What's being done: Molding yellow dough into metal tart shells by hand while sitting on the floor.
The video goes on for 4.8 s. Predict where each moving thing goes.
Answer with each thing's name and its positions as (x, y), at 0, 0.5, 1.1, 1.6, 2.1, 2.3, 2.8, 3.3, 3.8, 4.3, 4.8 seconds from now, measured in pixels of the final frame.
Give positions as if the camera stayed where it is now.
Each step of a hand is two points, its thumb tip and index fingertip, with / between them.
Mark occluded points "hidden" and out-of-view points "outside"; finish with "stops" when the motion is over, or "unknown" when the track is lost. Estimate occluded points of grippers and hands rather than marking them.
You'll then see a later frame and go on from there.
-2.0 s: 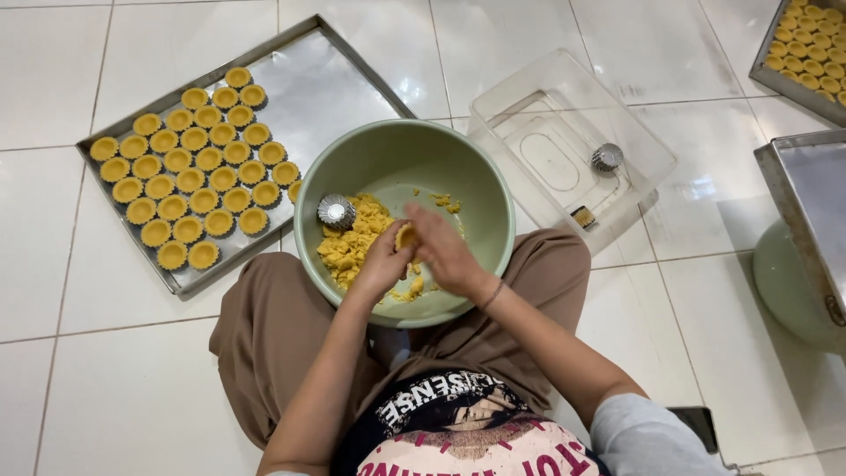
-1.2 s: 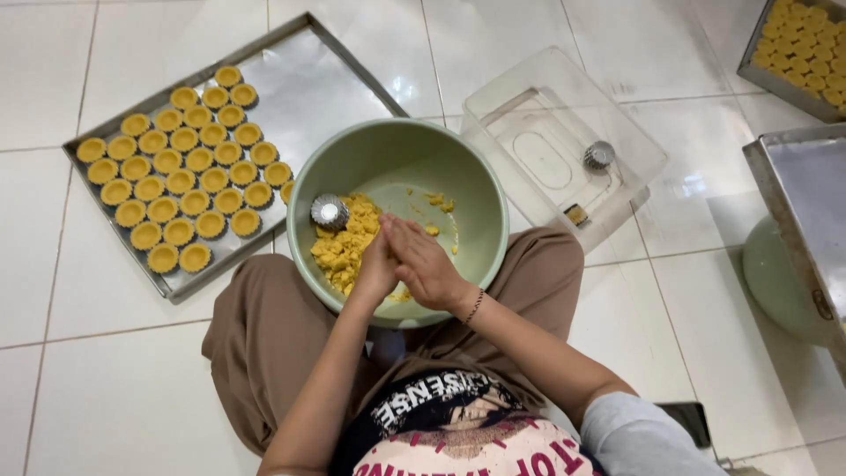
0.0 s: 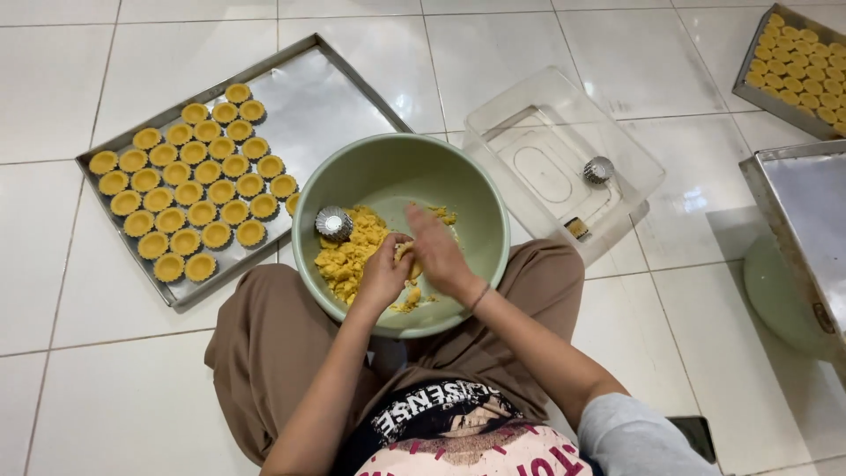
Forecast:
left hand: (409, 254)/(410, 245) (409, 257)/(410, 236) (414, 262)/(402, 229) (409, 252)/(403, 230) (408, 251)/(404, 222) (409, 254)/(410, 233) (401, 251)/(401, 236) (405, 252)/(402, 239) (399, 253)/(396, 232) (407, 255)/(404, 243) (404, 249)/(406, 235)
right hand: (417, 245)/(406, 212) (395, 300)/(373, 254) (400, 268)/(388, 228) (395, 287)/(376, 244) (388, 289)/(369, 246) (412, 257)/(404, 212) (419, 249)/(412, 208) (429, 243)/(423, 203) (434, 222)/(437, 195) (381, 314)/(356, 272) (432, 229)/(428, 189)

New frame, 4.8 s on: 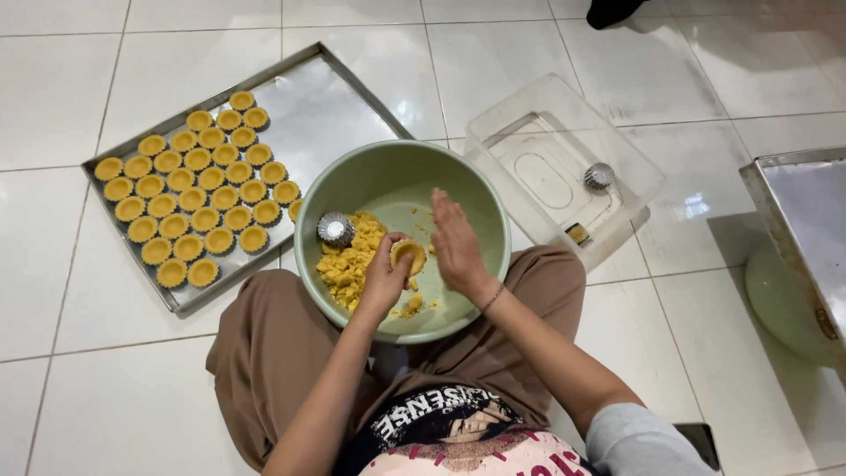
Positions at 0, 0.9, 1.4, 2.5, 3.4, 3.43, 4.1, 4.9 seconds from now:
left hand: (406, 254)/(407, 241) (415, 250)/(395, 222) (408, 255)/(406, 240) (408, 250)/(411, 238) (407, 252)/(404, 237) (408, 252)/(405, 236) (424, 252)/(425, 238) (417, 245)/(415, 222)
right hand: (434, 235)/(429, 196) (399, 283)/(391, 236) (444, 212)/(445, 190) (392, 290)/(378, 238) (445, 226)/(450, 196) (442, 229)/(448, 195) (391, 301)/(397, 218) (421, 279)/(426, 202)

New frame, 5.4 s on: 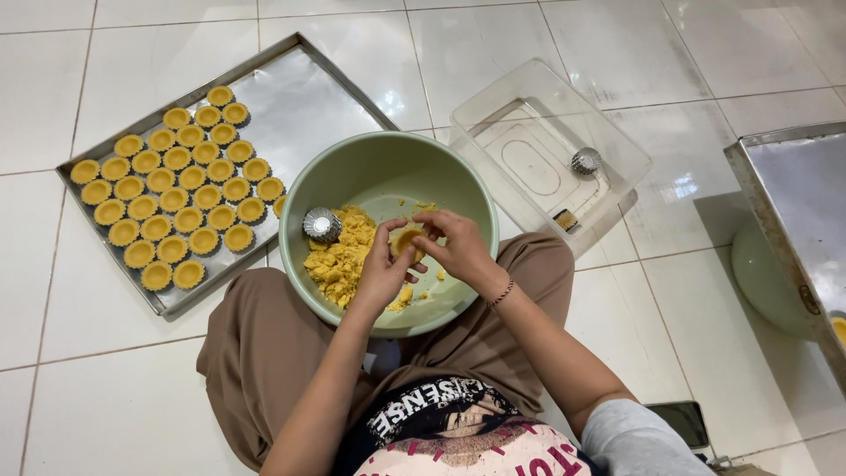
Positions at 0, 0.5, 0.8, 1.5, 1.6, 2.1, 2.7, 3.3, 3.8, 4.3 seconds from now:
left hand: (409, 248)/(406, 223) (411, 246)/(404, 221) (410, 244)/(408, 221) (411, 240)/(410, 223) (408, 244)/(409, 227) (408, 239)/(412, 229) (372, 225)/(398, 204) (370, 221)/(396, 198) (380, 216)/(411, 196) (366, 213)/(392, 186)
right hand: (415, 239)/(415, 218) (414, 240)/(414, 223) (410, 238)/(409, 222) (410, 237)/(408, 222) (416, 235)/(423, 192) (409, 239)/(440, 171) (391, 270)/(399, 192) (396, 231)/(387, 196) (395, 235)/(388, 181) (431, 208)/(403, 174)

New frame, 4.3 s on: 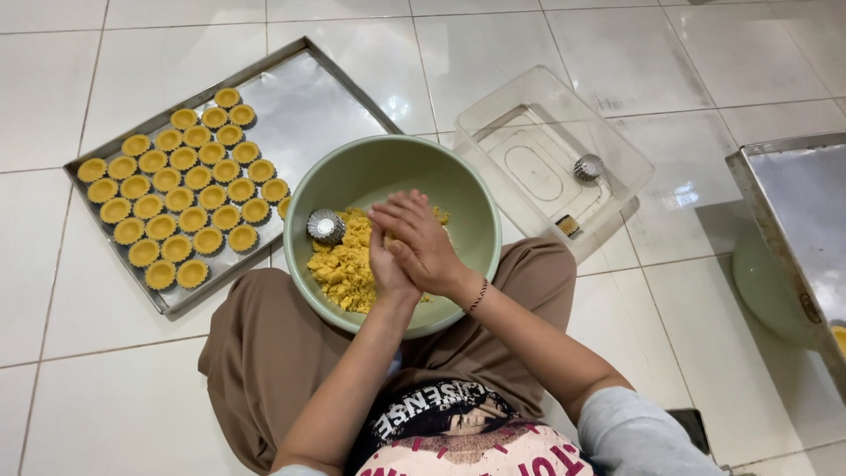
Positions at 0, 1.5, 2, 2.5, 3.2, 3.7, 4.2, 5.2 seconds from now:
left hand: (374, 215)/(400, 189) (374, 219)/(408, 200) (383, 214)/(419, 194) (370, 219)/(406, 205) (373, 220)/(410, 205) (370, 215)/(405, 187) (370, 219)/(399, 193) (354, 213)/(398, 194)
right hand: (439, 211)/(412, 177) (412, 222)/(399, 173) (375, 264)/(368, 203) (387, 275)/(381, 199) (392, 287)/(374, 218) (404, 242)/(393, 181) (378, 267)/(361, 217) (402, 268)/(386, 203)

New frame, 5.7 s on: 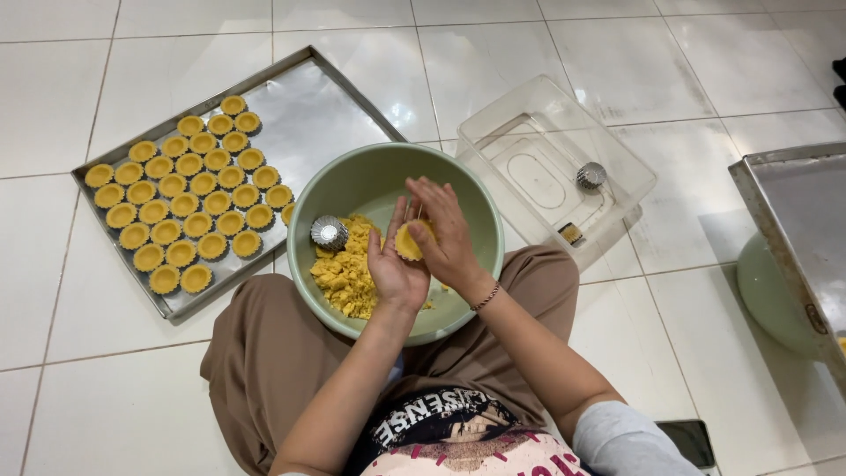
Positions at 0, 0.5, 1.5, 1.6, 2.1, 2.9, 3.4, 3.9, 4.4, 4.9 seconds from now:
fluted metal tart mold lined with yellow dough: (412, 241) (400, 241) (403, 245) (403, 245) (398, 240) (398, 240) (385, 244) (385, 238) (365, 216) (345, 152)
green plastic basin of dough: (395, 243) (395, 243) (395, 243) (395, 243) (395, 243) (395, 243) (395, 243) (395, 243) (395, 243) (470, 310)
left hand: (370, 231)/(401, 200) (360, 224)/(390, 196) (387, 200)/(419, 188) (374, 219)/(410, 203) (372, 215)/(408, 197) (366, 215)/(405, 191) (372, 209)/(412, 211) (372, 211)/(411, 215) (333, 210)/(377, 201) (352, 263)/(380, 260)
right hand: (410, 227)/(407, 184) (394, 271)/(391, 195) (390, 246)/(368, 217) (418, 227)/(390, 191) (399, 241)/(377, 193) (403, 235)/(405, 220) (382, 245)/(386, 231) (385, 251)/(386, 232) (381, 260)/(361, 214) (355, 183)/(364, 155)

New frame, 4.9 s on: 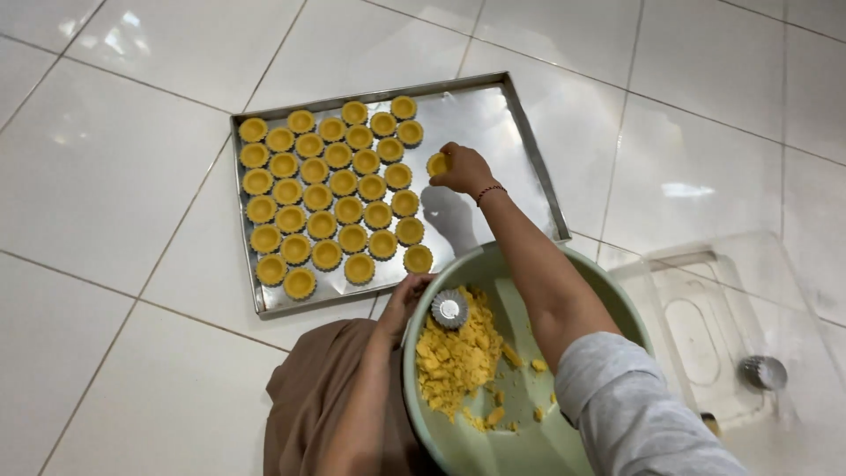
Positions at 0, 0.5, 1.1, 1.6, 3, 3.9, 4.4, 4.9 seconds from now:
fluted metal tart mold lined with yellow dough: (438, 165) (364, 115) stops
green plastic basin of dough: (531, 370) (530, 361) (467, 265) (461, 259) (495, 275) (499, 284) (503, 299) (485, 290)
left hand: (407, 274)/(436, 275) (426, 273)/(449, 279) (370, 231)/(367, 225) (361, 229)/(358, 223) (381, 202)/(372, 206) (378, 222)/(369, 224) (390, 224)/(382, 229) (370, 232)/(370, 240)
right hand: (426, 185)/(441, 154) (449, 148)/(465, 114) (471, 324)/(462, 319) (446, 254)/(444, 252) (457, 290)/(461, 271) (453, 304)/(456, 280) (433, 362)/(444, 364) (419, 355)/(429, 355)

